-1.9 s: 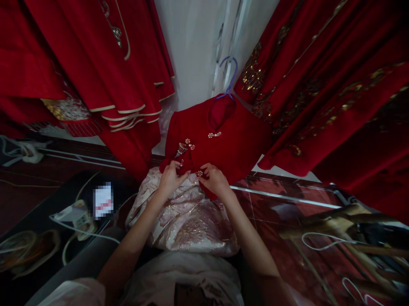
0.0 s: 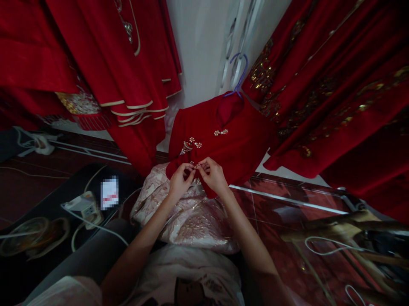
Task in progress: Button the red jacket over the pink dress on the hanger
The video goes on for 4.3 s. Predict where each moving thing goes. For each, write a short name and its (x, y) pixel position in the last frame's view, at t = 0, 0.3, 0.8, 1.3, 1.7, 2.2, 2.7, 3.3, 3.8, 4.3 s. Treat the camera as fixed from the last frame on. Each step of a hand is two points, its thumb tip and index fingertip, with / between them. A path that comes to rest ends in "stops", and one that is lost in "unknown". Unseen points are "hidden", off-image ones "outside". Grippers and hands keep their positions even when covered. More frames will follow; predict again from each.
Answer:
left hand: (194, 171)/(194, 167) (195, 169)/(194, 168) (195, 169)/(194, 167) (194, 169)/(196, 166) (198, 168)/(195, 166) (199, 167)/(195, 167) (196, 145)/(196, 140) (198, 143)/(196, 142) (221, 135)/(221, 130) (224, 132)/(224, 130)
right hand: (200, 167)/(200, 166) (200, 167)/(199, 167) (202, 165)/(200, 165) (215, 158)/(212, 155) (216, 158)/(212, 156) (216, 158)/(212, 157) (219, 158)/(216, 155) (218, 158)/(215, 156) (220, 158)/(216, 156) (226, 149)/(223, 146)

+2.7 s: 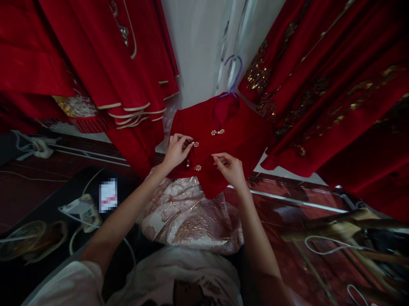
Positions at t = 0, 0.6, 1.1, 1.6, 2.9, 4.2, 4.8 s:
red jacket with gold clasps: (220, 142) (221, 142) (224, 141) (226, 141) (230, 125) (171, 155) (171, 155)
pink brocade dress: (192, 211) (192, 211) (192, 211) (192, 211) (198, 191) (198, 196) (197, 196)
left hand: (193, 146)/(193, 141) (195, 144)/(193, 143) (217, 136)/(218, 131) (220, 133)/(220, 131) (195, 116)/(193, 122) (216, 149)/(215, 149) (223, 154)/(219, 157)
right hand: (216, 158)/(212, 156) (215, 158)/(211, 157) (217, 159)/(213, 157) (223, 150)/(220, 147) (273, 108)/(269, 125) (282, 137)/(281, 141) (287, 116)/(283, 119)

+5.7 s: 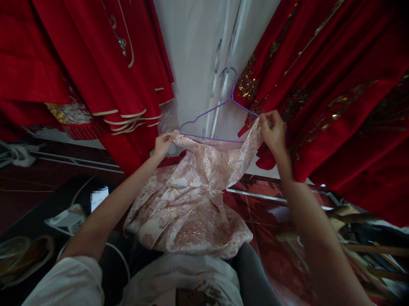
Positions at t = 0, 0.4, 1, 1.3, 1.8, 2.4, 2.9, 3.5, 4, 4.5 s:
red jacket with gold clasps: (173, 161) (173, 161) (173, 161) (173, 161) (173, 161) (173, 161) (176, 158) (178, 156) (165, 154) (170, 120)
left hand: (177, 134)/(176, 135) (185, 122)/(185, 124) (177, 131)/(177, 133) (191, 124)/(191, 124) (187, 131)/(188, 131) (189, 126)/(194, 136) unknown
right hand: (263, 115)/(261, 118) (265, 114)/(263, 116) (265, 113)/(263, 116) (264, 112)/(264, 116) (263, 109)/(265, 116) (265, 103)/(270, 113) (265, 103)/(272, 112) (265, 106)/(270, 113) stops

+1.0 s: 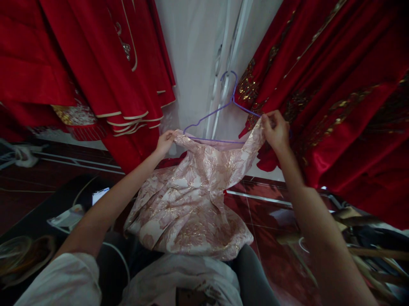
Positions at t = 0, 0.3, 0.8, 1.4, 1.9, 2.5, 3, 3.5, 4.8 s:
red jacket with gold clasps: (172, 162) (172, 162) (172, 162) (172, 162) (176, 159) (178, 158) (167, 155) (172, 122) (181, 137)
purple clothes hanger: (233, 103) (233, 103) (234, 103) (235, 101) (237, 100) (237, 100) (236, 100) (236, 100) (223, 102)
left hand: (178, 132)/(178, 135) (192, 125)/(192, 126) (188, 132)/(189, 133) (190, 128)/(195, 137) unknown
right hand: (264, 116)/(263, 118) (264, 114)/(264, 118) (263, 111)/(265, 119) (264, 106)/(270, 116) stops

